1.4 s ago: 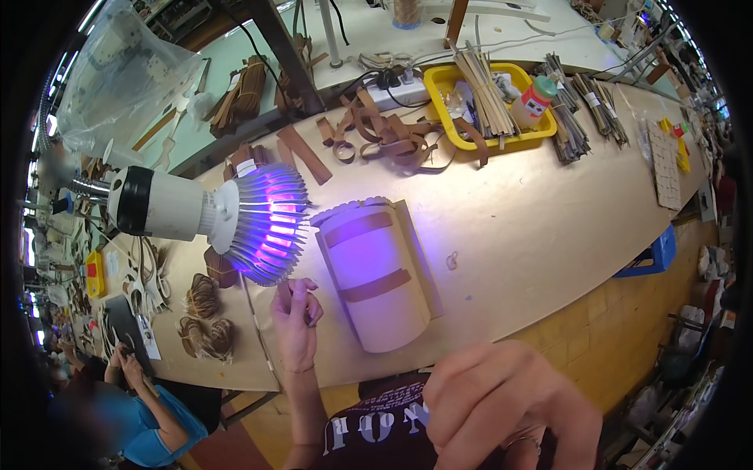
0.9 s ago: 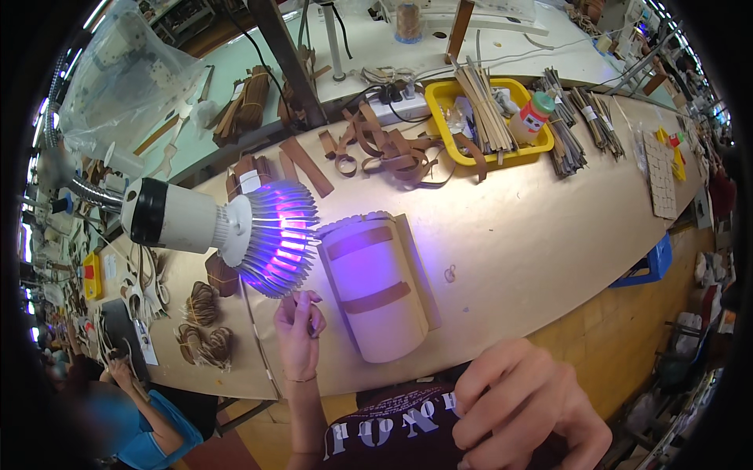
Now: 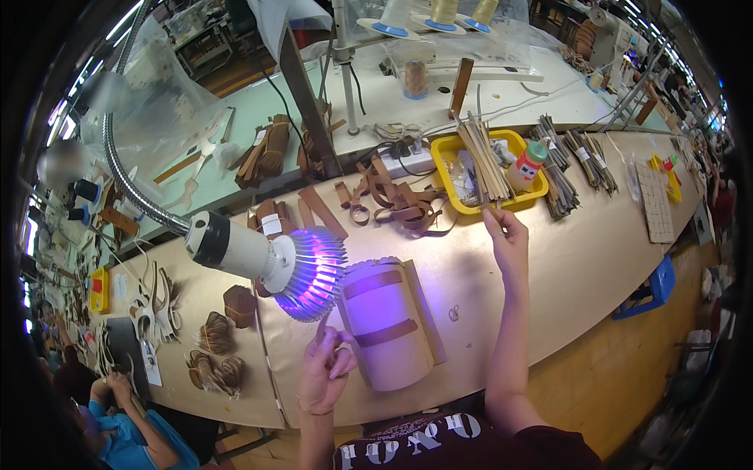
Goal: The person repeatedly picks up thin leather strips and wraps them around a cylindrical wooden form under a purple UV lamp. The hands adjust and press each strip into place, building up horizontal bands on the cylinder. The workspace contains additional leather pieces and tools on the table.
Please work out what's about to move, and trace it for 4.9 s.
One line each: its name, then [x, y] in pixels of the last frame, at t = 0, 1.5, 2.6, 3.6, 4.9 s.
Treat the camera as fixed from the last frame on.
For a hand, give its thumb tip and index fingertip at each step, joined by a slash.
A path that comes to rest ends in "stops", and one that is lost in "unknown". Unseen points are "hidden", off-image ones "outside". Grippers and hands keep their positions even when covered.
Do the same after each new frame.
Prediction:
brown leather strip: [488, 208] [375, 279] [385, 316] stops
brown leather strip: [372, 282] [372, 282] [372, 282] [367, 286] [445, 254]
brown leather strip: [321, 330] [273, 310] [311, 333] [300, 321] [344, 323]
left hand: [325, 336]/[334, 331] [306, 314]/[288, 277] [342, 332]/[325, 311] [328, 309]/[322, 298] [369, 316]/[372, 293]
right hand: [485, 212]/[481, 218] [410, 268]/[398, 282] [424, 308]/[423, 312] [396, 279]/[406, 251] [482, 244]/[483, 228]

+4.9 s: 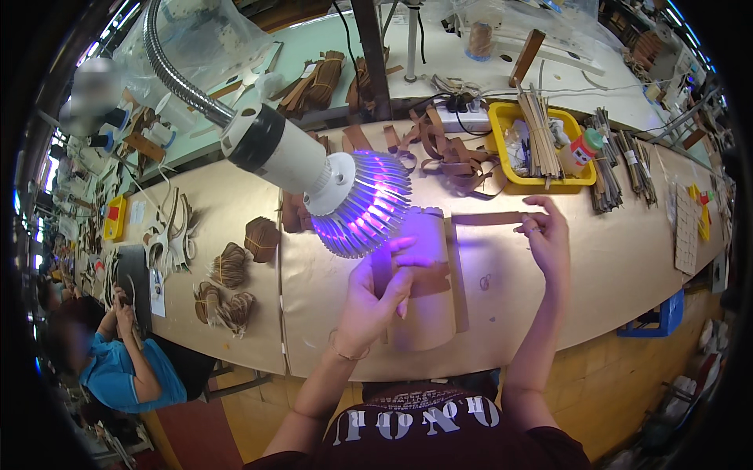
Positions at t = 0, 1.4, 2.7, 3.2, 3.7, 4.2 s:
brown leather strip: [382, 268] [404, 256] [510, 231] stops
brown leather strip: [392, 137] [392, 137] [392, 137] [392, 137] [390, 139] [397, 155]
left hand: [407, 266]/[412, 243] [354, 298]/[338, 299] [343, 272]/[337, 264] [333, 270]/[317, 246] [387, 152]/[385, 143] [377, 156]/[383, 156]
right hand: [526, 217]/[530, 202] [454, 210]/[457, 201] [465, 204]/[469, 187] [423, 151]/[432, 147] [446, 142]/[453, 128] [406, 148]/[405, 155]

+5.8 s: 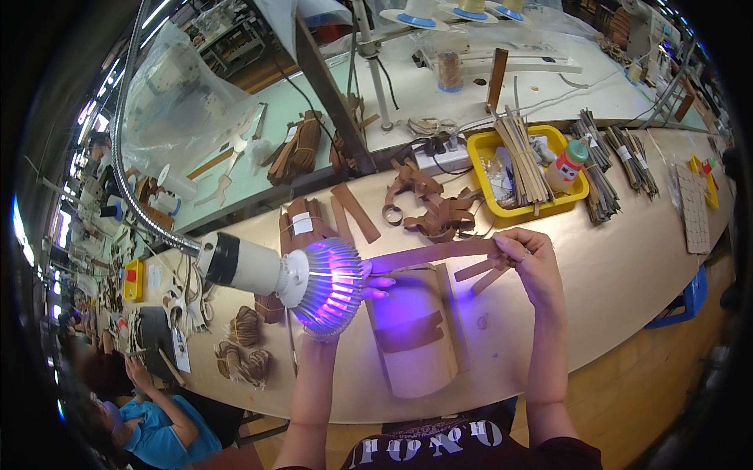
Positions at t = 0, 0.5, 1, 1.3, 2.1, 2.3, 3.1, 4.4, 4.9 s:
brown leather strip: [428, 253] [384, 269] [338, 208] stops
brown leather strip: [392, 215] [392, 215] [392, 215] [392, 215] [386, 222] [388, 225] [411, 283] [396, 287] [383, 274]
left hand: [352, 268]/[370, 261] [305, 292]/[315, 286] [273, 274]/[269, 267] [287, 286]/[280, 274] [308, 299]/[304, 282] [312, 288]/[318, 268] [390, 288]/[397, 276] [360, 299]/[363, 287] [356, 305]/[355, 292]
right hand: [499, 238]/[491, 242] [413, 253]/[409, 245] [361, 211]/[362, 202] [418, 201]/[419, 194] [391, 244]/[392, 226] [379, 232]/[384, 228] [439, 277]/[435, 275] [426, 263]/[411, 256] [407, 255]/[403, 240]

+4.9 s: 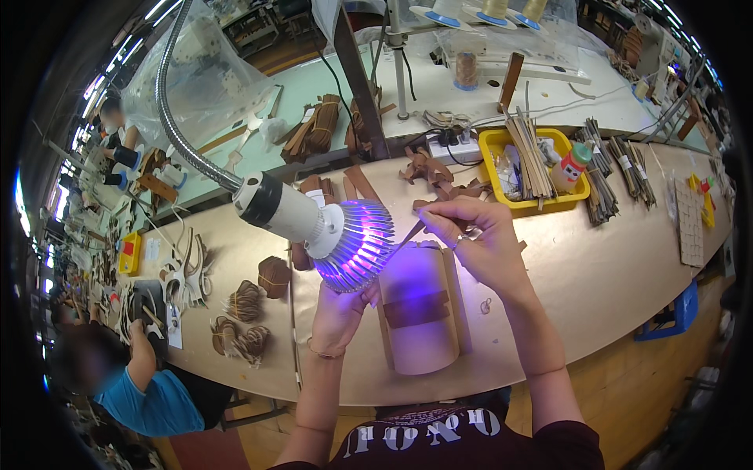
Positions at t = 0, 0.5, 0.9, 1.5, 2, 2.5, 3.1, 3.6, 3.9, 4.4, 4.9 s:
brown leather strip: [402, 243] [403, 243] [405, 249] [408, 254] [395, 252] [396, 249] [423, 296] [424, 310] [436, 310] [498, 263] [493, 268]
left hand: [367, 278]/[367, 266] [350, 274]/[351, 270] [361, 274]/[363, 272] [379, 297]/[371, 290] [370, 304]/[371, 299] [348, 303]/[351, 302] [357, 336]/[365, 336] [367, 353]/[373, 355] [386, 352]/[389, 351] [407, 342]/[410, 337] [376, 294]/[373, 286]
right hand: [427, 226]/[423, 212] [431, 223]/[426, 213] [446, 218]/[442, 211] [450, 205]/[438, 203] [442, 194]/[423, 195] [424, 232]/[431, 203] [474, 273]/[491, 238] [473, 284]/[498, 241] [486, 278]/[508, 244] [520, 259]/[521, 249] [475, 211]/[470, 188]

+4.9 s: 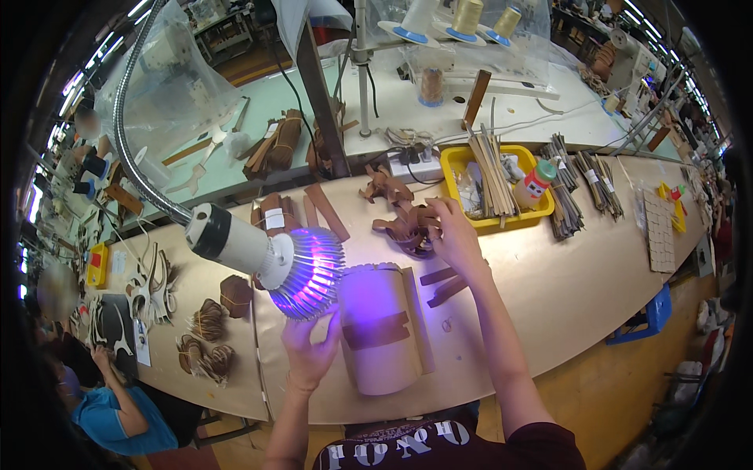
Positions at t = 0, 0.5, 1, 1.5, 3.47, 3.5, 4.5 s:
left hand: [336, 315]/[332, 308] [373, 200]/[365, 185] [345, 231]/[347, 226] [369, 231]/[366, 206] [369, 205]/[366, 203] [369, 205]/[366, 203] [393, 248]/[394, 229]
right hand: [436, 229]/[430, 207] [436, 248]/[423, 239] [445, 240]/[433, 229] [398, 213]/[397, 194] [437, 223]/[436, 206] [437, 225]/[436, 207] [412, 252]/[409, 245]

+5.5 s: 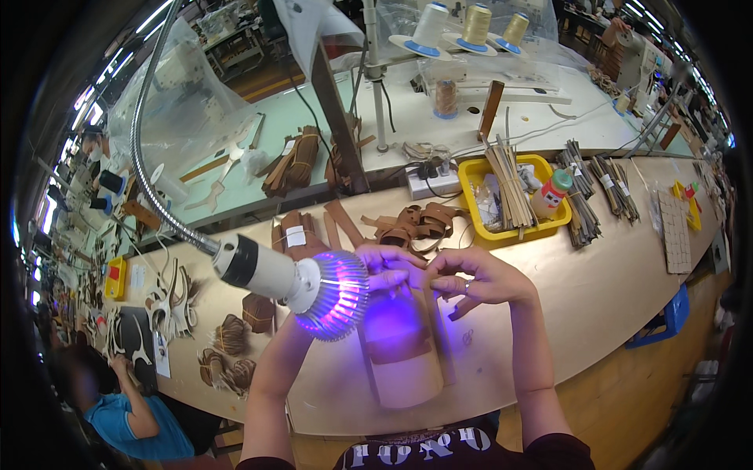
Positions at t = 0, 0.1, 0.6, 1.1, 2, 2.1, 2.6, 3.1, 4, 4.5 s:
brown leather strip: [414, 275] [419, 274] [403, 294] [392, 296] [369, 306] [371, 309] [406, 384] [405, 381] [394, 354] [399, 352]
left hand: [405, 273]/[418, 263] [393, 268]/[401, 265] [371, 329]/[373, 302] [349, 313]/[353, 309] [318, 324]/[324, 322] [334, 335]/[336, 330] [417, 396]/[413, 373] [378, 381]/[377, 378] [368, 331]/[370, 336] [349, 331]/[351, 325]
right hand: [436, 283]/[427, 278] [441, 281]/[428, 270] [430, 305]/[416, 277] [425, 286]/[421, 281] [395, 289]/[388, 284] [401, 294]/[396, 291] [414, 400]/[403, 357] [412, 389]/[404, 336] [412, 365]/[411, 352] [450, 245]/[454, 236]

